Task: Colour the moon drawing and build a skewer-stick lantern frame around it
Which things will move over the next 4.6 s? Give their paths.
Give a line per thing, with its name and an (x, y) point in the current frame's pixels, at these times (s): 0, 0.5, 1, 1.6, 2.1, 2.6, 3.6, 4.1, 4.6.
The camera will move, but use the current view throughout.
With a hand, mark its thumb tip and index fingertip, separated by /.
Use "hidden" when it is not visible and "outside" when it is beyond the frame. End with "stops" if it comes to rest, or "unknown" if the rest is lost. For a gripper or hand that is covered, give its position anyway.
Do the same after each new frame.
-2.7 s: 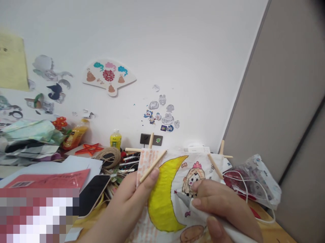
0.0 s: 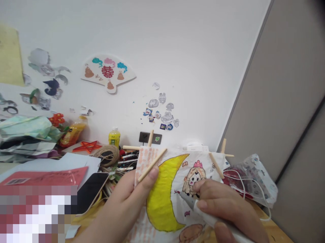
white marker with a magenta end: (217, 222) (218, 219) (218, 219) (216, 219) (217, 218) (218, 217) (216, 220) (210, 217) (208, 217)
left hand: (162, 168)/(157, 196) (162, 171)/(157, 196) (162, 169)/(161, 187) (164, 170)/(165, 182) (164, 169)/(166, 190) (163, 168)/(163, 192) (162, 169)/(159, 195) (160, 165)/(165, 171) (159, 164)/(167, 168)
right hand: (215, 227)/(197, 209) (215, 223)/(197, 204) (214, 227)/(196, 206) (214, 224)/(195, 206) (213, 223)/(196, 204) (211, 220)/(195, 204) (211, 223)/(193, 205) (203, 221)/(192, 207) (202, 218)/(191, 207)

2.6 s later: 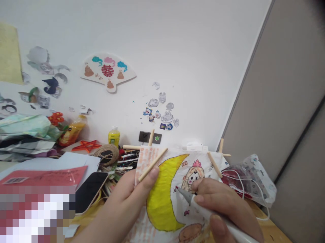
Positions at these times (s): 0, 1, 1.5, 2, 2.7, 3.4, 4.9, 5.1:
moon drawing on a skewer-stick frame: (176, 198) (177, 196) (175, 197) (175, 199) (176, 193) (176, 193) (175, 188) (176, 185)
white marker with a magenta end: (217, 216) (216, 219) (210, 216) (208, 216) (209, 213) (212, 214) (221, 180) (221, 179)
left hand: (163, 167)/(163, 191) (162, 168)/(159, 194) (160, 164)/(165, 170) (160, 163)/(167, 168) (156, 162)/(158, 168) (156, 161)/(157, 165) (146, 150)/(137, 168) (140, 147)/(139, 167)
right hand: (211, 219)/(195, 203) (211, 222)/(193, 204) (203, 220)/(192, 206) (202, 216)/(191, 206) (199, 213)/(188, 203) (206, 215)/(190, 204) (207, 156)/(207, 152) (207, 155)/(207, 152)

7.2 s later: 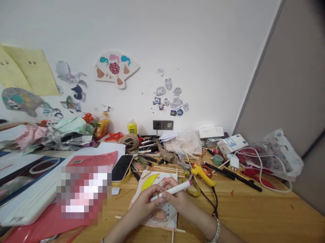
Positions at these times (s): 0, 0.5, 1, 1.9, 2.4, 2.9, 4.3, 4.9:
white marker with a magenta end: (174, 190) (165, 190) (164, 187) (170, 178) (171, 176) (168, 179) (206, 154) (206, 154)
white marker cap: (155, 198) (155, 191) (156, 186) (156, 176) (159, 173) (156, 171) hidden hidden
left hand: (165, 197)/(163, 197) (164, 192)/(157, 192) (167, 188)/(159, 188) (149, 163)/(147, 169) (155, 172)/(155, 177) (154, 174)/(154, 175) (146, 170)/(148, 170) (144, 175)/(148, 175)
right hand: (163, 192)/(164, 187) (168, 180)/(172, 192) (170, 177)/(172, 190) (176, 173)/(175, 179) (176, 172)/(175, 178) (169, 182)/(167, 179) (221, 159)/(215, 149) (196, 165)/(190, 160)

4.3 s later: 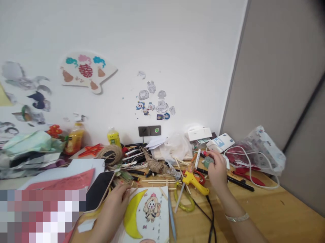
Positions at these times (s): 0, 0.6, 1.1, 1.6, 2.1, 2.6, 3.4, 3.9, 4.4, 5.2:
moon drawing on a skewer-stick frame: (144, 217) (144, 217) (144, 217) (144, 217) (144, 217) (144, 217) (142, 210) (147, 208) (150, 210) (149, 213)
left hand: (130, 190)/(134, 188) (128, 196)/(134, 196) (128, 198)/(133, 197) (126, 200)/(130, 198) (129, 198)/(127, 196) (120, 200)/(127, 197) (120, 186)/(125, 190) (125, 185)/(125, 189) unknown
right hand: (212, 164)/(205, 153) (187, 175)/(181, 170) (185, 176)/(180, 173) (189, 173)/(185, 169) (196, 167)/(193, 163) (193, 169)/(190, 165) (177, 180)/(174, 175) (169, 182)/(170, 186) (168, 182)/(166, 183) (169, 182)/(167, 185)

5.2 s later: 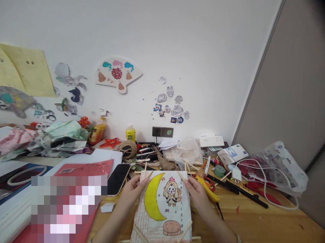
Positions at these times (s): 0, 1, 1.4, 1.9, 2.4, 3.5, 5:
moon drawing on a skewer-stick frame: (165, 205) (174, 196) (174, 196) (171, 179) (167, 174) (161, 179) (166, 175)
left hand: (152, 178)/(151, 178) (157, 189)/(149, 195) (158, 190)/(150, 196) (154, 185)/(149, 192) (151, 181)/(148, 185) (144, 175)/(142, 177) (152, 183)/(150, 184)
right hand: (183, 180)/(180, 183) (192, 174)/(190, 174) (193, 174)/(192, 173) (193, 172)/(186, 170) (185, 177)/(188, 181) (183, 181)/(185, 185) (185, 178)/(183, 174)

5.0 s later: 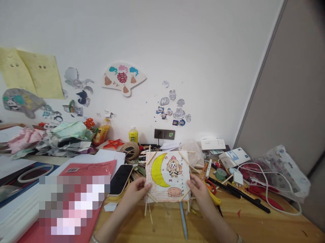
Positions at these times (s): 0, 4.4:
moon drawing on a skewer-stick frame: (168, 176) (161, 139)
left hand: (155, 183)/(152, 184) (195, 199)/(196, 187)
right hand: (187, 180)/(185, 176) (195, 204)/(193, 182)

